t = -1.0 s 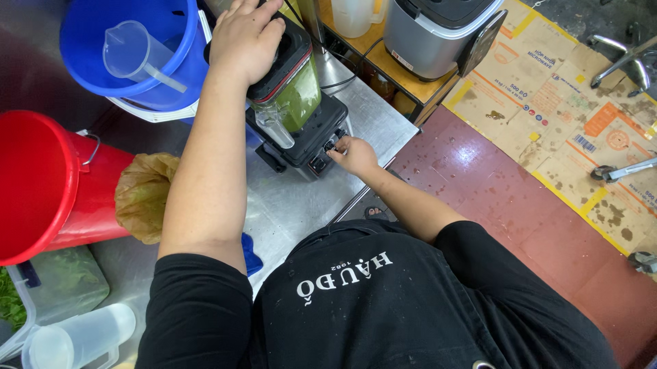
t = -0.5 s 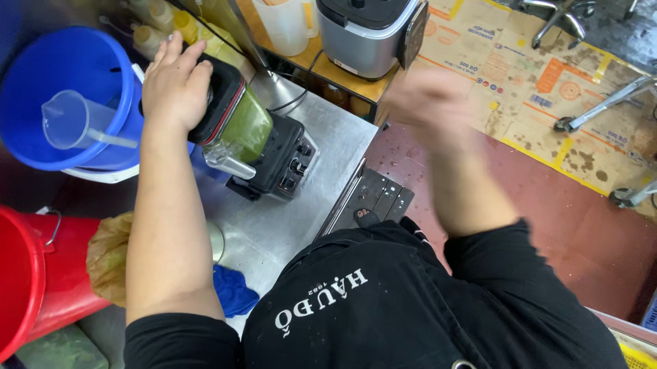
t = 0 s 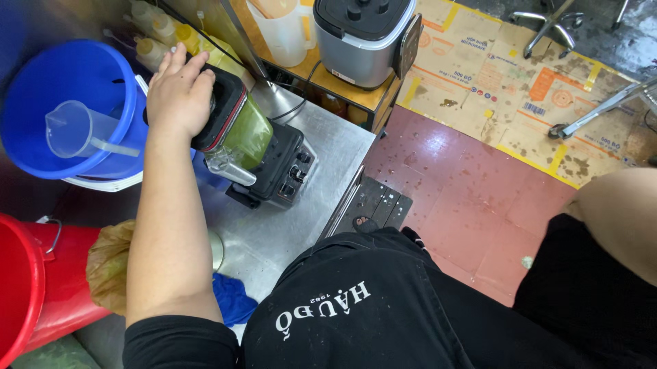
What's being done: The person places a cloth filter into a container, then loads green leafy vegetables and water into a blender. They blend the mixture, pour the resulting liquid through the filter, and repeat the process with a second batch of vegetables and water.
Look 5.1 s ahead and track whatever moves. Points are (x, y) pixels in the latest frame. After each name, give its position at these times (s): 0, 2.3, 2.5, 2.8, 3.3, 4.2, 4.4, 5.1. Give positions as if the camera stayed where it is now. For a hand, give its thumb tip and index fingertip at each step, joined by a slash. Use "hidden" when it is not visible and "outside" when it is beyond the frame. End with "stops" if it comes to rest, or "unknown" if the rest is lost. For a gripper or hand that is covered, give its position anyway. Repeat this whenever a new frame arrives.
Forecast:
black blender lid: (207, 105) hidden (220, 99) (213, 94) (210, 96) (212, 93) (215, 98) (214, 99)
right hand: (485, 254)/(446, 233) (305, 168)/(307, 169) stops

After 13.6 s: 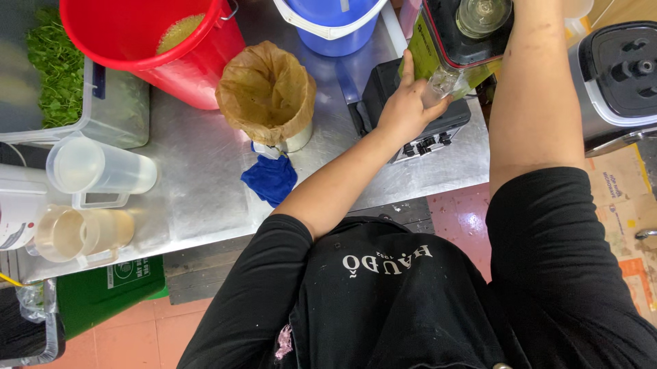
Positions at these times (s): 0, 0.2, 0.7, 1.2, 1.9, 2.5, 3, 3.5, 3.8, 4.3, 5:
black blender lid: hidden hidden hidden (543, 45) (400, 165) (336, 185) stops
clear blender jar: (441, 59) (443, 61) (443, 59) (459, 41) (472, 68) (472, 68) (493, 56) (451, 68) (380, 115) (342, 123) (353, 105)
left hand: (449, 102)/(431, 88) (449, 102)/(431, 89) (447, 99)/(427, 87) (434, 119)/(426, 108) (354, 163)/(365, 158) (318, 188)/(320, 178) (306, 158)/(225, 127) (301, 158)/(231, 135) (308, 151)/(240, 123) (283, 156)/(219, 131) (288, 153)/(223, 128)

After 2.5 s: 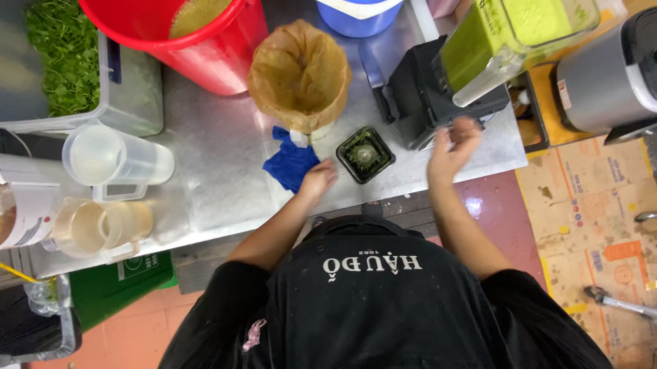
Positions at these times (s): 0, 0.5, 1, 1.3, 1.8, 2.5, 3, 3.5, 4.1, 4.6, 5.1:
clear blender jar: (508, 39) (536, 29) (495, 37) (412, 84) (368, 92) (375, 77) (385, 63) (401, 58) (384, 52) (371, 47) (319, 71)
left hand: (332, 165)/(333, 155) (333, 125)/(252, 85) (326, 126)/(255, 95) (333, 119)/(265, 84) (307, 122)/(242, 91) (312, 120)/(246, 89) stops
right hand: (437, 129)/(456, 122) (505, 72)/(517, 70) (546, 77)/(551, 75) (465, 98)/(473, 93) (407, 70)/(417, 68) (395, 37)/(407, 41) (394, 31)/(416, 28) (389, 26)/(411, 13) unknown

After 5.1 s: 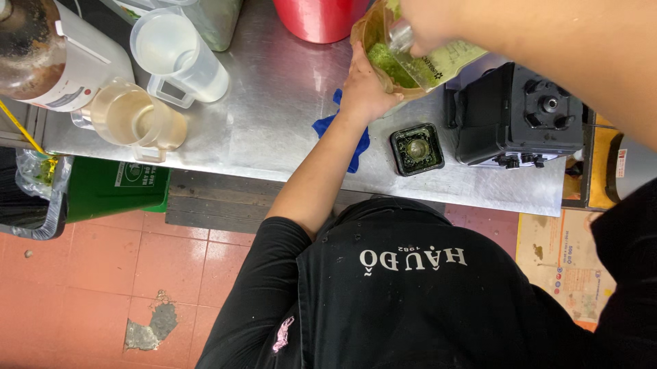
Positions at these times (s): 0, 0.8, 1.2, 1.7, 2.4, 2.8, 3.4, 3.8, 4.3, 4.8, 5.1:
clear blender jar: (431, 51) (467, 117) (301, 120) (245, 96) (204, 67) stops
red plastic bucket: (318, 17) (318, 17) (318, 17) (318, 17) outside outside outside stops
left hand: (401, 97)/(353, 41) (361, 116)/(323, 67) (241, 185)/(230, 170) (153, 122)/(147, 98) (66, 32)/(61, 20) (115, 33)/(114, 14) (91, 6)/(97, 16) outside outside outside outside
right hand: (418, 50)/(414, 28) (556, 131)/(549, 121) (368, 132)/(379, 126) (302, 126)/(306, 109) outside outside (272, 112)/(274, 79) (249, 29)/outside outside outside outside

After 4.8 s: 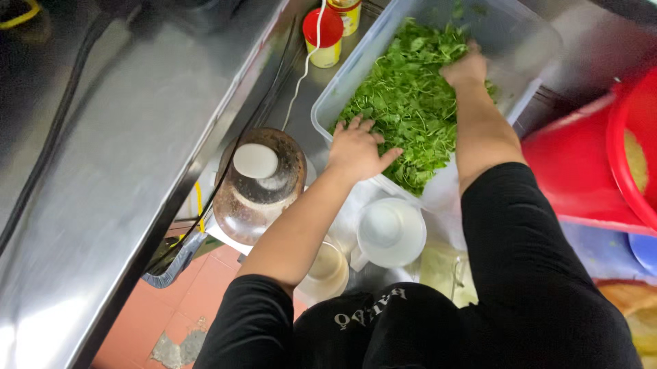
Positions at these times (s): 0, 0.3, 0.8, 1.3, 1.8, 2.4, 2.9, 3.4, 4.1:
bunch of leafy greens: hidden hidden hidden (435, 96) (484, 94) (557, 238) (522, 301) (482, 278) (456, 259)
left hand: (398, 155)/(379, 144) (415, 175)/(395, 160) (412, 196)/(393, 180) (412, 183)/(391, 172) (412, 178)/(391, 168) (453, 229)/(447, 190) (472, 278)/(461, 237) (470, 283)/(466, 244) (451, 289)/(468, 265)
right hand: (441, 74)/(473, 43) (451, 132)/(465, 97) (414, 196)/(407, 145) (453, 122)/(456, 85) (488, 110)/(495, 95) (619, 225)/(614, 213) (509, 301)/(519, 283) (483, 297)/(484, 272) (448, 267)/(449, 265)

